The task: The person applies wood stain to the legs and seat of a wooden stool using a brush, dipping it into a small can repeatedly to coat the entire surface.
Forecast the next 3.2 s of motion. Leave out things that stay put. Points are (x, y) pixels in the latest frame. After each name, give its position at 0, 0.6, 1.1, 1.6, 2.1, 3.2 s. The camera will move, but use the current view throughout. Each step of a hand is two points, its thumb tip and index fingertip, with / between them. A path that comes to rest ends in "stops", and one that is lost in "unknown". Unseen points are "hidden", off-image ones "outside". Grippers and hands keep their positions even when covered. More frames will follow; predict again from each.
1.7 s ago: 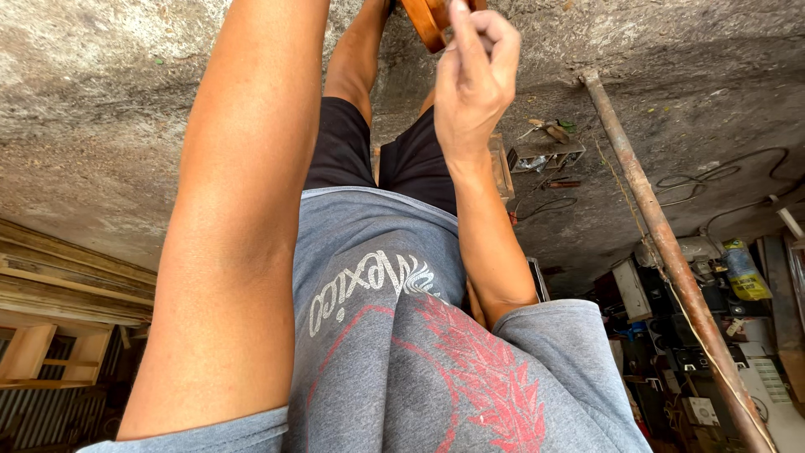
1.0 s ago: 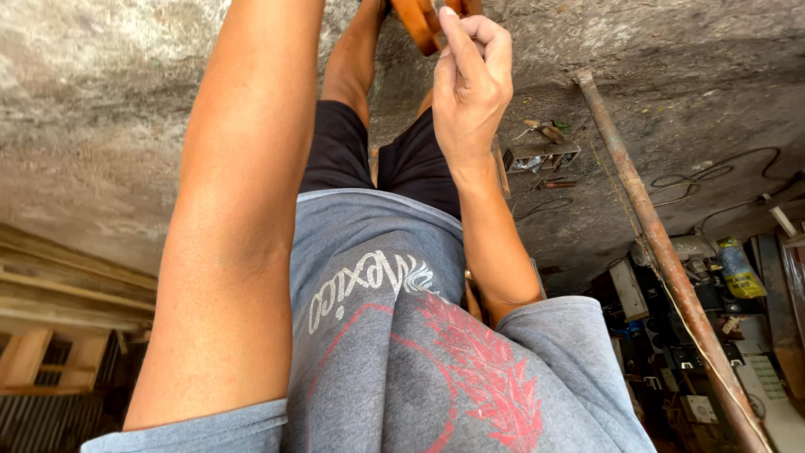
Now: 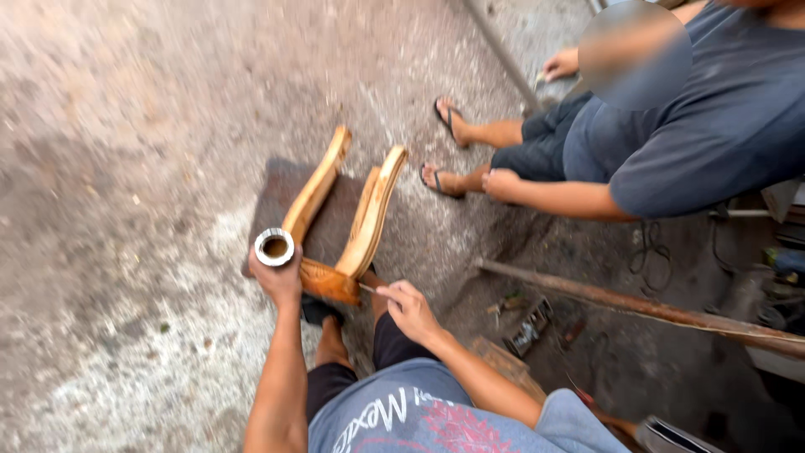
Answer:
small yellow can of wood stain: (274, 248) (297, 242) (288, 223) (239, 187) (237, 116) (198, 159)
slim black-handled applicator tool: (372, 289) (396, 249) (379, 227) (345, 238) (355, 214) (286, 356)
partly stained wooden stool with curved legs: (335, 239) (336, 227) (326, 218) stops
left hand: (301, 246)/(256, 242) (317, 251)/(278, 234) (304, 234)/(275, 206) (252, 203)/(227, 166) (246, 139)/(227, 91) (195, 184)/(202, 136)
right hand: (390, 299)/(379, 287) (415, 257)/(404, 248) (388, 237)/(382, 226) (350, 245)/(348, 234) (354, 212)/(357, 202) (282, 363)/(295, 353)

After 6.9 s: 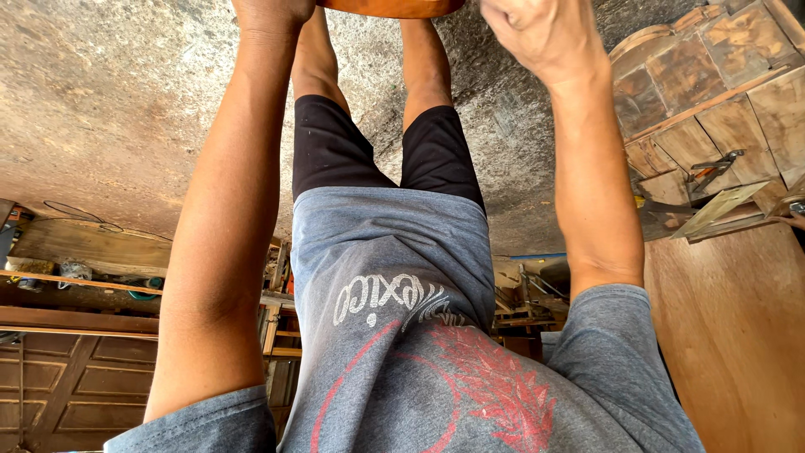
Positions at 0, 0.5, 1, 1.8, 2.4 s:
small yellow can of wood stain: hidden hidden outside (85, 25) outside

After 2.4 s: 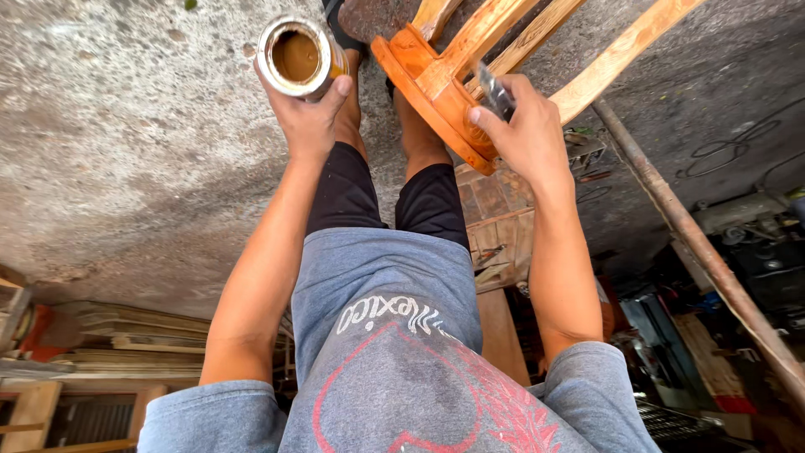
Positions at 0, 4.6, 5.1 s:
slim black-handled applicator tool: (493, 89) hidden (504, 174)

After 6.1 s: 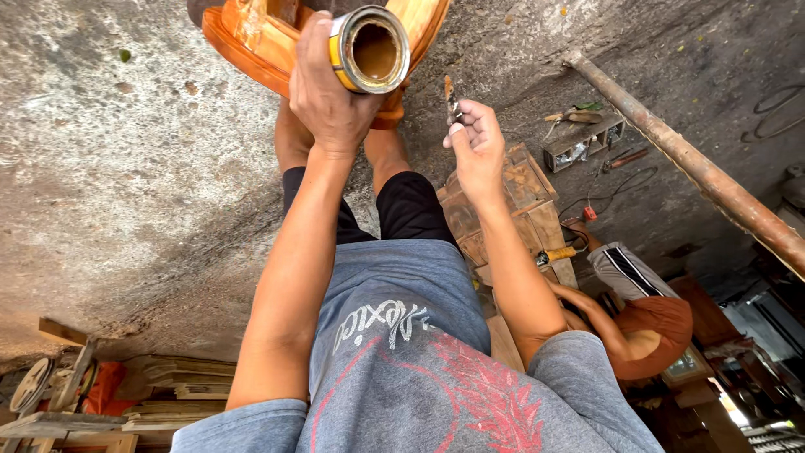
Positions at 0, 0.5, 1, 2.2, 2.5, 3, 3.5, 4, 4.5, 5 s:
small yellow can of wood stain: (367, 50) (376, 53) (327, 120) (659, 326) (782, 335) outside outside hidden hidden outside
slim black-handled applicator tool: (453, 107) (449, 127) (498, 201) (742, 387) (793, 362) outside hidden hidden hidden hidden
partly stained wooden stool with curved legs: (314, 31) (318, 20) outside outside stops
left hand: (403, 67)/(324, 25) (404, 69)/(334, 19) (366, 131)/(294, 92) (646, 331)/(674, 323) (749, 335)/outside outside unknown
right hand: (454, 127)/(460, 106) (449, 147)/(453, 126) (497, 226)/(510, 194) (740, 390)/(757, 383) (796, 361)/outside outside unknown

